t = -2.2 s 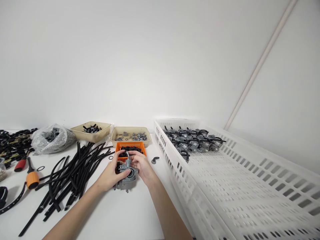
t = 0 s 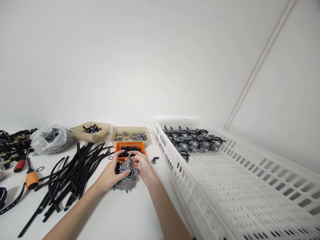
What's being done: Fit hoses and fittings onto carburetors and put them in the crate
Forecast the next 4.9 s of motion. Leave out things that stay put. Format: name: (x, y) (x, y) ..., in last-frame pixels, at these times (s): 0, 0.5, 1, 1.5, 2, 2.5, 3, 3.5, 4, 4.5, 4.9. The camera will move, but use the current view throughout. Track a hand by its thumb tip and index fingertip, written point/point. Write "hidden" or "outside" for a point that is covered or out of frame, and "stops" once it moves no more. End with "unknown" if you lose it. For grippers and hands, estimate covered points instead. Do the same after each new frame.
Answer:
right hand: (132, 160)/(129, 153) (129, 158)/(128, 152) (125, 161)/(128, 152) (124, 161)/(128, 152) (127, 154)/(127, 152) (129, 158)/(127, 153) (130, 160)/(127, 153) (130, 160)/(127, 152) (124, 162)/(127, 152) stops

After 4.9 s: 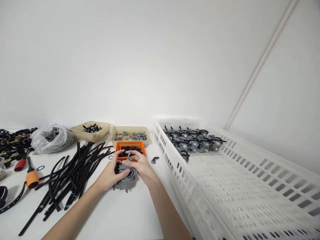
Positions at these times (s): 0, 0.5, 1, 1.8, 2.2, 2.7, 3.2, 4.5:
metal cap with curved tube fitting: (129, 159) (127, 162) (127, 161) (128, 160) (127, 161) (127, 162) (132, 167) (135, 166)
left hand: (128, 169)/(125, 151) (128, 169)/(125, 152) (129, 170)/(126, 152) (128, 170)/(125, 152) (129, 170)/(125, 152) (129, 169)/(127, 154) (132, 180)/(130, 169) (131, 183)/(131, 169)
right hand: (122, 162)/(126, 153) (126, 156)/(127, 152) (125, 160)/(125, 152) (124, 160)/(127, 155) (126, 159)/(126, 153) (125, 159)/(127, 152) (134, 147)/(134, 149) (131, 139)/(129, 137)

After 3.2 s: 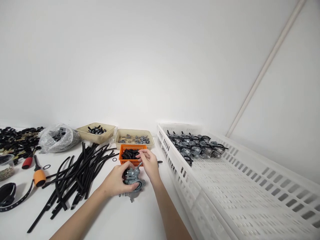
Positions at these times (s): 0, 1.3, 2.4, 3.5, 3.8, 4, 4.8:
short curved black rubber hose: hidden (136, 143) (148, 161) (144, 164) (145, 166) (145, 165) (143, 162)
right hand: (139, 151)/(139, 152) (136, 143)/(135, 141) (146, 160)/(145, 156) (140, 166)/(143, 156) (141, 167)/(141, 161) (141, 168)/(140, 160) (138, 156)/(141, 170)

